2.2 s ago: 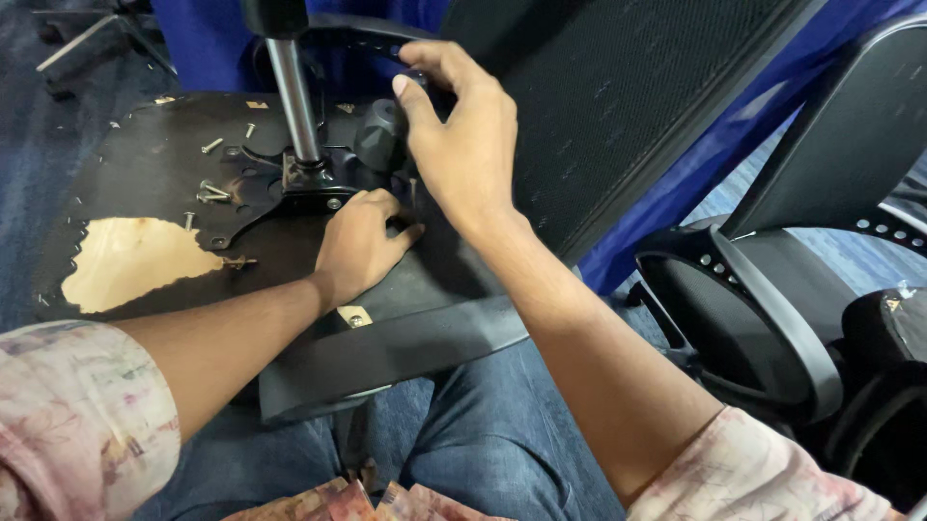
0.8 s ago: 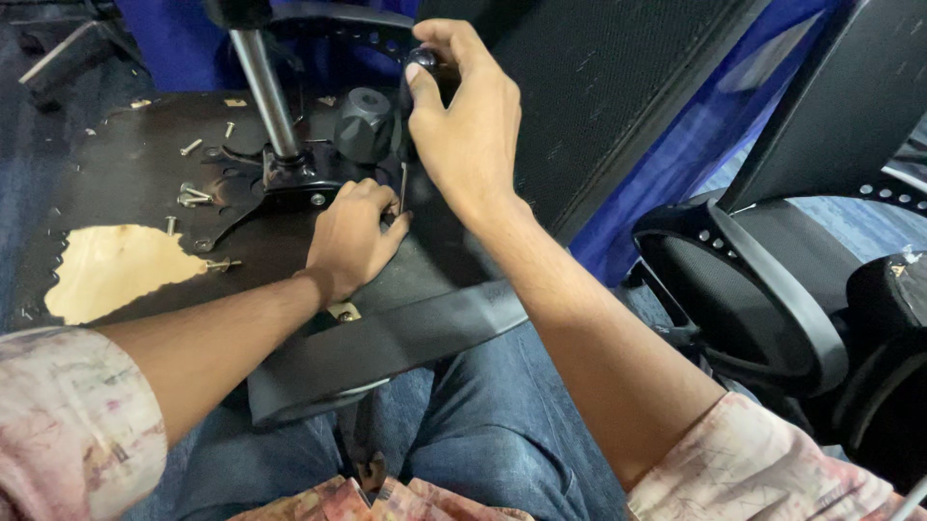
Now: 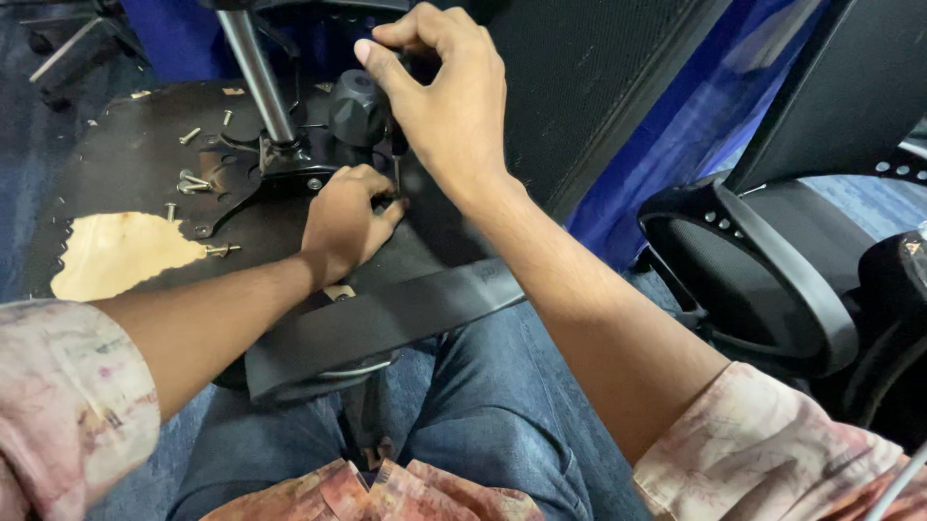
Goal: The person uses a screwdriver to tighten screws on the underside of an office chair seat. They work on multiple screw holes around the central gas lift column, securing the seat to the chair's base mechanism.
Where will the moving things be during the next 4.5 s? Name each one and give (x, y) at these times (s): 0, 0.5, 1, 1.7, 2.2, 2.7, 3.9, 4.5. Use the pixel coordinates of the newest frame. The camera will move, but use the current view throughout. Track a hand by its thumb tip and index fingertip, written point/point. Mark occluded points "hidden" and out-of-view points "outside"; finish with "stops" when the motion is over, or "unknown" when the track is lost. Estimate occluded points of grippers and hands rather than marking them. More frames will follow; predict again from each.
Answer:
black-handled screwdriver: (398, 130) (393, 133) (390, 119) (385, 121) (390, 121) (389, 127) (378, 128) (377, 132)
left hand: (403, 206)/(392, 197) (396, 206)/(384, 199) (390, 205)/(376, 197) (396, 206)/(375, 198) (394, 205)/(378, 204) stops
right hand: (373, 55)/(391, 45) (363, 48)/(384, 38) (378, 41)/(391, 32) (364, 31)/(371, 5) (371, 33)/(380, 14) (357, 46)/(373, 29) (359, 46)/(360, 19) (350, 60)/(357, 30)

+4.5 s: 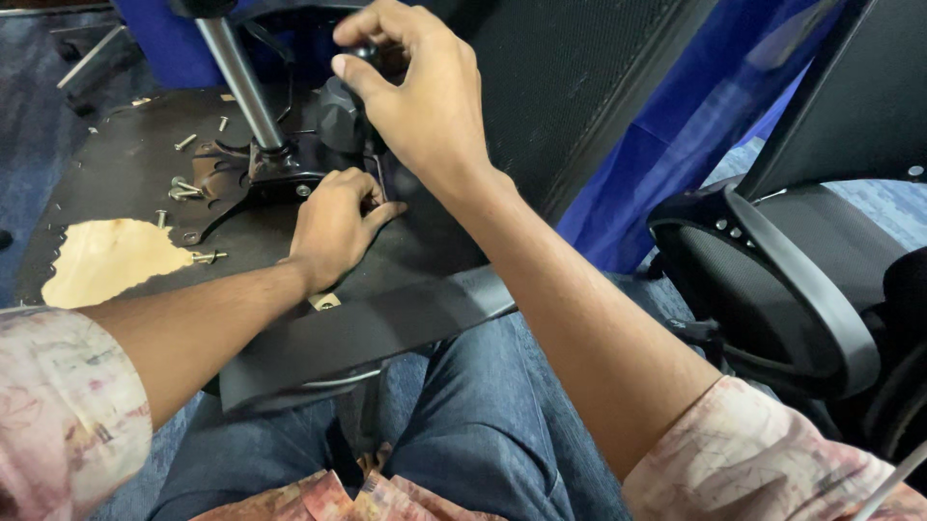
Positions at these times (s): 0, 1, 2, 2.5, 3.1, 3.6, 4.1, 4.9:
black-handled screwdriver: (372, 137) (428, 142) (420, 152) (419, 161) (419, 149) (420, 151) (419, 152) (410, 150)
left hand: (402, 210)/(373, 212) (388, 210)/(380, 187) (399, 211)/(378, 211) (396, 212)/(376, 215) (390, 208)/(381, 201) (393, 208)/(383, 209) (393, 211)/(389, 207) (390, 215)/(381, 214)
right hand: (345, 66)/(351, 36) (406, 71)/(434, 55) (406, 81)/(420, 76) (397, 93)/(417, 84) (399, 76)/(414, 71) (421, 81)/(423, 67) (414, 81)/(412, 60) (405, 93)/(412, 65)

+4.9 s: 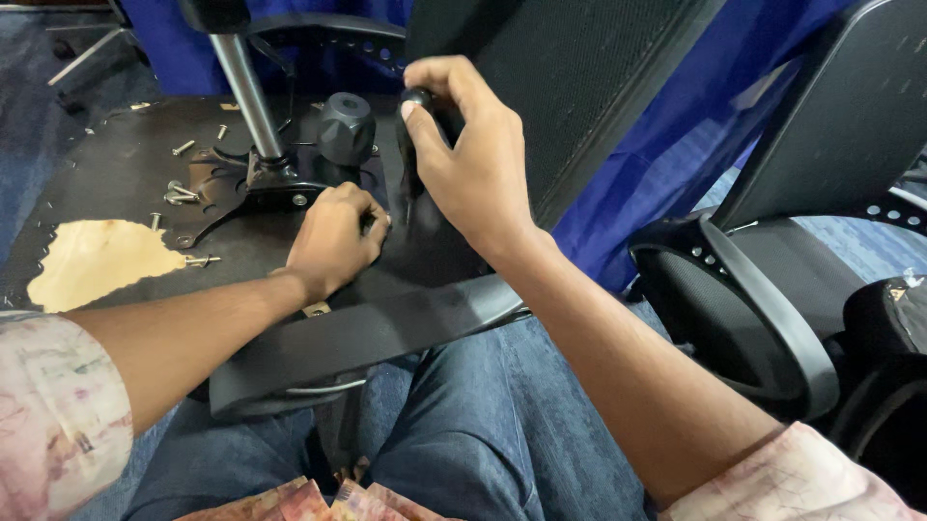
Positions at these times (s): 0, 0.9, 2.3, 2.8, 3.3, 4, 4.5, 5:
black-handled screwdriver: (410, 162) (412, 163) (434, 171) (439, 164) (434, 145) (417, 147) (406, 151) (404, 153)
left hand: (385, 223)/(376, 222) (387, 219)/(374, 222) (399, 211)/(390, 202) (395, 221)/(392, 218) (397, 224)/(399, 208) (395, 221)/(398, 207) (393, 221)/(394, 213) (400, 225)/(395, 215)
right hand: (408, 107)/(416, 82) (414, 100)/(417, 81) (430, 119)/(439, 93) (440, 119)/(456, 84) (444, 103)/(463, 61) (416, 110)/(435, 75) (390, 120)/(413, 87) (387, 91)/(414, 75)

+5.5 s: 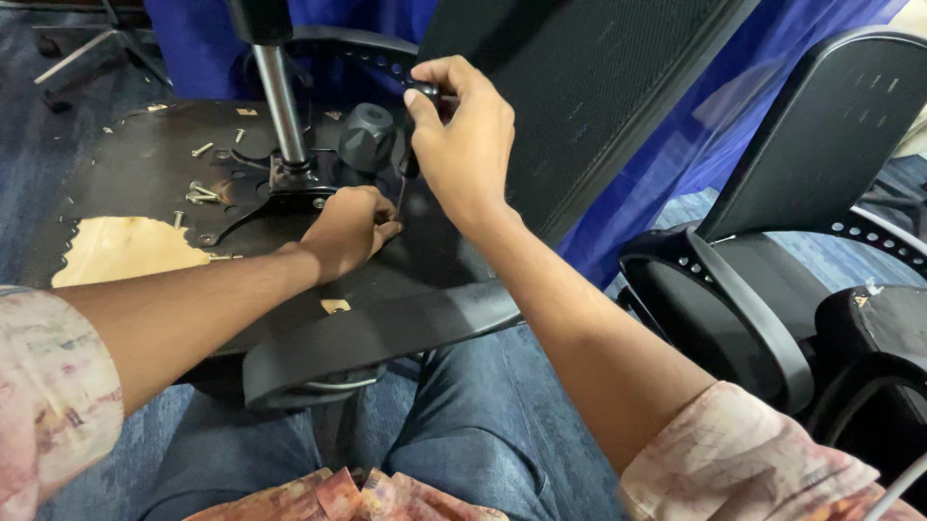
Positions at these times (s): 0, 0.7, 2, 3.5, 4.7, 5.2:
black-handled screwdriver: (410, 153) (406, 152) (404, 150) (409, 166) (415, 173) (417, 174)
right hand: (413, 89)/(420, 73) (393, 90)/(417, 81) (390, 79)/(410, 78) (405, 104)/(424, 96) (413, 116)/(431, 108) (416, 117)/(434, 112)

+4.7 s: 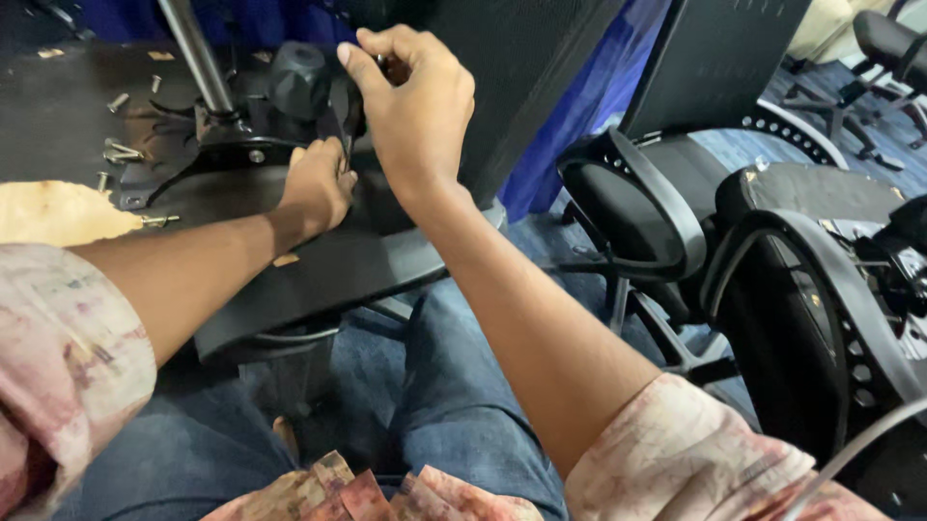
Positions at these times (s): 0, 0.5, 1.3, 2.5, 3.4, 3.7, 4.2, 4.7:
black office chair with torn seat lining: (288, 171) (296, 168) (309, 189) (314, 177) (308, 190) stops
left hand: (353, 175)/(342, 166) (356, 177)/(347, 171) (373, 195)/(368, 185) (375, 190)/(373, 181) (377, 206)/(373, 198) (368, 206)/(366, 198) stops
right hand: (347, 48)/(366, 38) (350, 48)/(370, 43) (328, 42)/(348, 37) (326, 27)/(354, 22) (352, 36)/(366, 20) (365, 48)/(391, 45) (353, 37)/(373, 33) (345, 30)/(356, 21)

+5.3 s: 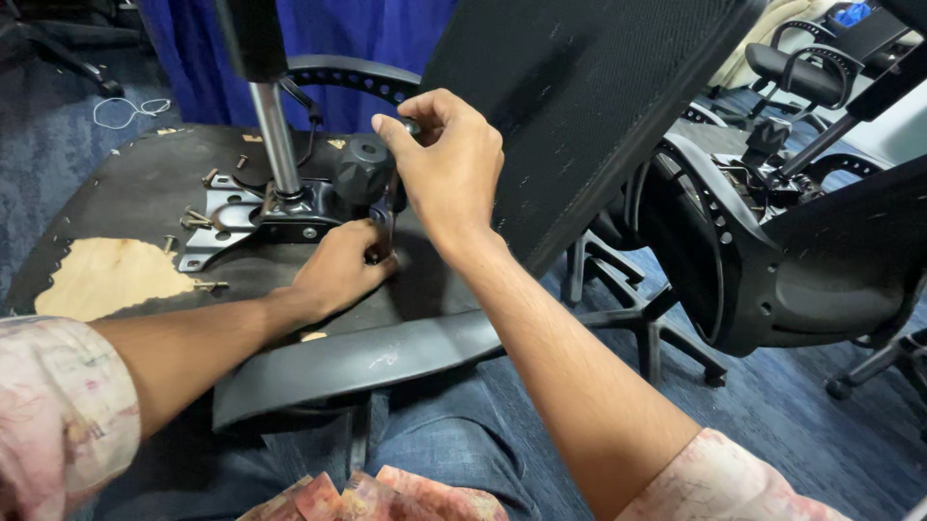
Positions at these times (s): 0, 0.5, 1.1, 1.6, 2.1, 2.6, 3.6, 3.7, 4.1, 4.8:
black-handled screwdriver: (395, 191) (391, 205) (394, 199) (389, 195) (407, 193) (420, 200) stops
right hand: (380, 116)/(405, 114) (362, 127)/(387, 117) (378, 121)/(394, 113) (370, 122)/(384, 109) (392, 133)/(407, 114) (415, 139)/(436, 117) (424, 131)/(441, 125) (416, 139)/(432, 133) (418, 134)/(434, 130) (427, 138)/(437, 119)

